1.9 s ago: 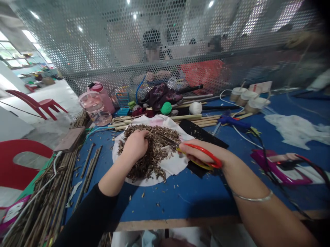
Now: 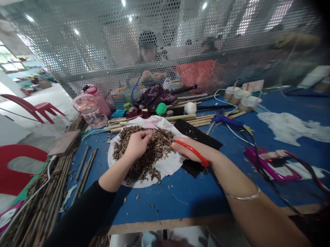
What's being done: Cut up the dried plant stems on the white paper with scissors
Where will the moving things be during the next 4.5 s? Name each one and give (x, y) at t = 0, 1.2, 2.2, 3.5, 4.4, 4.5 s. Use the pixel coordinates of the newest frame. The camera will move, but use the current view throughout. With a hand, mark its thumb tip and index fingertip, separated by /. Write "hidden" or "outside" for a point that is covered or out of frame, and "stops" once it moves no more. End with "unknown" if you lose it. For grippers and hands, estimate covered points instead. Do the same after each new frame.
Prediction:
scissors with red and yellow handles: (181, 144) (176, 148) hidden (166, 156) (176, 142) (177, 140)
left hand: (153, 135)/(154, 138) (151, 139)/(150, 146) (152, 141)/(152, 143) (147, 146)/(152, 148) (150, 132)/(151, 133) (153, 132)/(155, 132)
right hand: (170, 145)/(176, 151) (163, 151)/(175, 157) unknown

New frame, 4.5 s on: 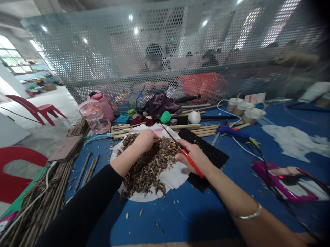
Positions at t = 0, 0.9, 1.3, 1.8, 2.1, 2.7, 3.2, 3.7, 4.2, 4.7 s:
scissors with red and yellow handles: (184, 152) (173, 170) (169, 170) (166, 170) (165, 171) (179, 164) (194, 146) (178, 161) (169, 168) (167, 170)
left hand: (158, 141)/(160, 141) (152, 149)/(150, 153) (154, 154)/(155, 155) (153, 154)/(155, 155) (153, 154)/(154, 157) (146, 152)/(147, 147) (159, 142)/(163, 145) (149, 146)/(148, 146) (146, 150)/(146, 152) (148, 154)/(148, 155)
right hand: (172, 156)/(172, 144) (159, 173)/(162, 150) (156, 175)/(159, 151) (156, 176)/(158, 151) (156, 180)/(158, 155) (165, 164)/(167, 148) (176, 148)/(178, 138) (165, 158)/(168, 147) (160, 173)/(161, 154) (159, 172)/(163, 163)

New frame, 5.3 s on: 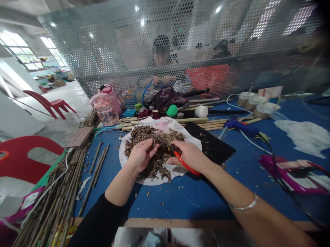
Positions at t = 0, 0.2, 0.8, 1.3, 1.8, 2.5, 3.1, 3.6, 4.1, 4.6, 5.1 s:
scissors with red and yellow handles: (177, 153) (180, 150) (192, 150) (188, 149) (184, 152) (168, 164) (168, 164) (168, 164) (168, 164) (182, 159) (196, 151)
left hand: (153, 141)/(154, 140) (153, 142)/(153, 138) (155, 156)/(151, 141) (163, 151)/(163, 149) (161, 149)/(161, 148) (152, 140)/(153, 137) (146, 138)/(151, 134) (155, 143)/(154, 135) (148, 141)/(153, 137) (153, 154)/(151, 145) (158, 138)/(158, 137)
right hand: (167, 159)/(169, 147) (168, 156)/(171, 141) (176, 154)/(179, 145) (174, 154)/(178, 145) (175, 156)/(182, 145) (160, 140)/(158, 136) (156, 139)/(154, 137) (154, 139)/(155, 140) (217, 206)/(215, 201) (184, 162)/(179, 143) (186, 152)/(182, 144)

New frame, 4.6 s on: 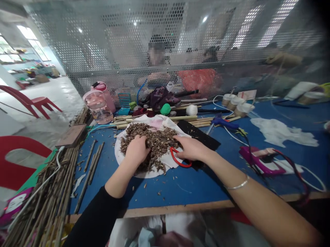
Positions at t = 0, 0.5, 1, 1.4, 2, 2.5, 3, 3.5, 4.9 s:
scissors with red and yellow handles: (176, 152) (189, 143) (188, 138) (188, 137) (188, 136) (187, 137) (188, 134) (181, 141) (169, 149)
left hand: (149, 149)/(147, 141) (154, 134)/(154, 133) (160, 130)/(162, 124) (167, 139)/(168, 140) (159, 135)/(161, 128) (150, 127)/(150, 128) (159, 137)/(161, 136) (156, 135)/(154, 136) (156, 141)/(155, 144)
right hand: (177, 155)/(173, 139) (180, 146)/(175, 139) (180, 143)/(176, 137) (180, 141)/(177, 135) (181, 140)/(179, 138) (178, 136)/(182, 142) (180, 136)/(183, 145) (170, 145)/(170, 137) (162, 157)/(162, 143)

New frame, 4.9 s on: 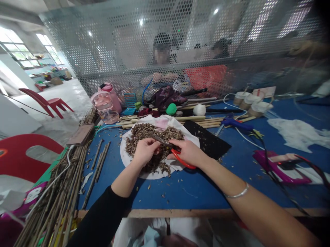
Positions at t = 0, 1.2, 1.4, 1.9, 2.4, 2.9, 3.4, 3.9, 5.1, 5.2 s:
scissors with red and yellow handles: (174, 151) (175, 142) (176, 142) (173, 144) (170, 148) (168, 148) (167, 150) (166, 147) stops
left hand: (161, 142)/(159, 145) (160, 151)/(162, 150) (163, 153)/(163, 151) (159, 144)/(160, 145) (158, 138)/(157, 137) (158, 138)/(158, 138) (156, 138)/(157, 141) (157, 138)/(158, 138) stops
right hand: (167, 158)/(167, 144) (168, 144)/(170, 133) (170, 145)/(171, 134) (167, 149)/(168, 138) (164, 160)/(164, 139) (160, 159)/(162, 139) (158, 158)/(161, 143) (157, 156)/(161, 138) stops

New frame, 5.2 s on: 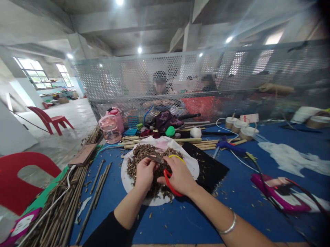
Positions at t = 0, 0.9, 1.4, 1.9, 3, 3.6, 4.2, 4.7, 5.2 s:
scissors with red and yellow handles: (167, 168) (168, 170) (177, 163) (177, 163) (169, 170) (169, 170) (170, 171) (171, 170) (185, 156)
left hand: (158, 158)/(157, 158) (159, 161)/(157, 165) (149, 156)/(152, 153) (148, 170)/(147, 169) (159, 158)/(158, 160) (158, 157)/(158, 161) (157, 158)/(155, 163) (157, 161)/(156, 166) (156, 168)/(157, 160)
right hand: (159, 178)/(163, 159) (162, 175)/(163, 164) (170, 168)/(172, 156) (171, 167)/(173, 156) (163, 178)/(164, 160) (163, 177)/(162, 164) (162, 175)/(162, 169) (164, 174)/(165, 168) (182, 151)/(175, 154)

